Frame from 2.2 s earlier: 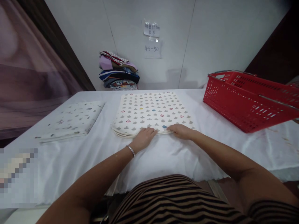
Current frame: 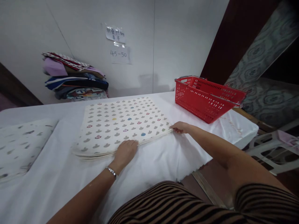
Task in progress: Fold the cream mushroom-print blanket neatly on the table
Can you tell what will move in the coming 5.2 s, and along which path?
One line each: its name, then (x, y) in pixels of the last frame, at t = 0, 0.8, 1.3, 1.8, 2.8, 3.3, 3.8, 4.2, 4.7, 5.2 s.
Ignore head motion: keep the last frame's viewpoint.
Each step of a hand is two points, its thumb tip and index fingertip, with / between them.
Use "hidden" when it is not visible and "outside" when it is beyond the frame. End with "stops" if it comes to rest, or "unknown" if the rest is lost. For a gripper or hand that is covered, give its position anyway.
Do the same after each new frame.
left hand: (134, 146)/(137, 144) (137, 148)/(140, 145) (139, 148)/(141, 146) (141, 144)/(142, 146) (142, 146)/(142, 146) (142, 148)/(142, 148) (135, 151)/(136, 149) (110, 157)/(114, 155) (108, 158)/(111, 158) (89, 162)/(96, 158)
right hand: (168, 127)/(173, 129) (173, 129)/(174, 128) (166, 133)/(164, 134) (166, 134)/(165, 136) (177, 128)/(176, 130) (173, 130)/(177, 132) (162, 134)/(163, 135) (133, 149)/(131, 152) (126, 152)/(128, 155) (110, 158)/(111, 161)

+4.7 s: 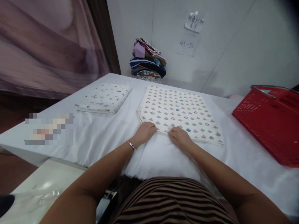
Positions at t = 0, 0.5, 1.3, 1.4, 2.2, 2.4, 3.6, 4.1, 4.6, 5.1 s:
left hand: (156, 130)/(157, 131) (145, 126)/(148, 125) (144, 125)/(145, 126) (143, 125)/(145, 126) (143, 126)/(144, 127) (143, 126)/(144, 127) (139, 125)/(138, 127) (142, 127)/(142, 131) (142, 126)/(142, 129) (143, 124)/(141, 128)
right hand: (170, 134)/(169, 137) (157, 131)/(156, 134) (151, 129)/(150, 129) (151, 128)/(149, 128) (149, 129)/(148, 130) (149, 128)/(148, 129) (147, 127)/(149, 130) (148, 126)/(149, 129) (145, 130)/(146, 132) (145, 131)/(146, 132)

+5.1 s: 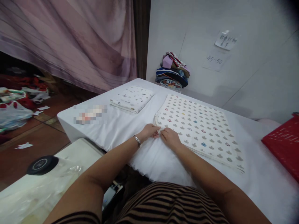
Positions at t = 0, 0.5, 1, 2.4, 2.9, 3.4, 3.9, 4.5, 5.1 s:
left hand: (161, 127)/(158, 130) (158, 131)/(156, 128) (162, 130)/(162, 128) (167, 137)/(167, 137) (166, 136)/(165, 137) (166, 134)/(165, 135) (164, 136)/(167, 136) (163, 135)/(166, 135) (162, 135)/(164, 136)
right hand: (161, 134)/(161, 135) (172, 141)/(169, 139) (181, 143)/(177, 141) (179, 140)/(178, 142) (175, 140)/(175, 141) (176, 140)/(175, 141) (177, 141)/(175, 141) (177, 142)/(174, 142) (169, 129)/(168, 121)

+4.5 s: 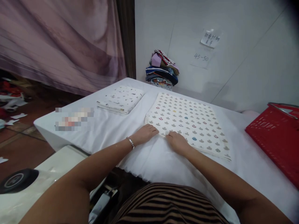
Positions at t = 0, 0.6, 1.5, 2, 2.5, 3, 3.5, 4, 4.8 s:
cream mushroom-print blanket: (186, 121) (183, 116) (180, 115) (179, 115) (178, 115) (179, 113) (180, 114) (183, 115) (187, 117)
left hand: (155, 134)/(158, 134) (154, 135)/(156, 135) (151, 134)/(153, 136) (150, 135)/(152, 137) (150, 136)/(151, 137) (151, 135)/(152, 136) (146, 132)/(153, 134) (148, 131)/(154, 131) (156, 133)/(159, 131)
right hand: (169, 140)/(166, 140) (161, 128)/(160, 120) (168, 107)/(171, 104) (174, 103)/(176, 101) (170, 99)/(173, 98) (163, 102)/(164, 100) (187, 129)/(188, 123) (236, 153)/(232, 150) (229, 159)/(222, 153)

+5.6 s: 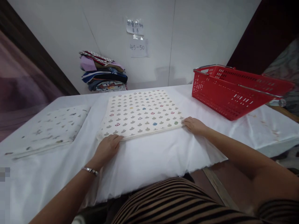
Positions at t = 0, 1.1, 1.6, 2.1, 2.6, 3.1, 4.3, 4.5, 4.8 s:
left hand: (118, 142)/(123, 138) (156, 129)/(156, 132) (157, 130)/(156, 132) (156, 130)/(155, 132) (157, 131)/(156, 132) (155, 130)/(155, 131) (158, 129)/(159, 129) (159, 130)/(160, 131) (163, 131)/(164, 131)
right hand: (186, 126)/(183, 126) (173, 126)/(171, 128) (174, 127)/(172, 129) (174, 126)/(172, 127) (173, 127)/(172, 128) (173, 127)/(172, 128) (173, 127)/(172, 127) (175, 127)/(173, 127) (179, 128)/(173, 125)

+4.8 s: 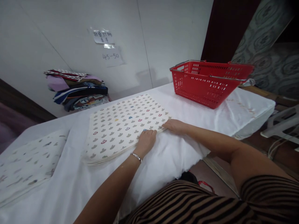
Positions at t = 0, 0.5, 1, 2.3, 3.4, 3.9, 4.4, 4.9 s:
cream mushroom-print blanket: (127, 124) (126, 124) (127, 123) (122, 127) (119, 128) stops
left hand: (153, 136)/(155, 136) (156, 132)/(158, 131) (160, 135)/(162, 135) (88, 169)/(89, 170) (96, 165)/(94, 167) (95, 165)/(93, 169) (90, 165)/(92, 169) (88, 165)/(92, 170)
right hand: (169, 129)/(162, 128) (171, 125)/(168, 126) (176, 126)/(172, 126) (109, 159)/(105, 162) (98, 164)/(102, 165) (95, 167)/(100, 167) (93, 166)/(99, 168) (94, 169)/(99, 170)

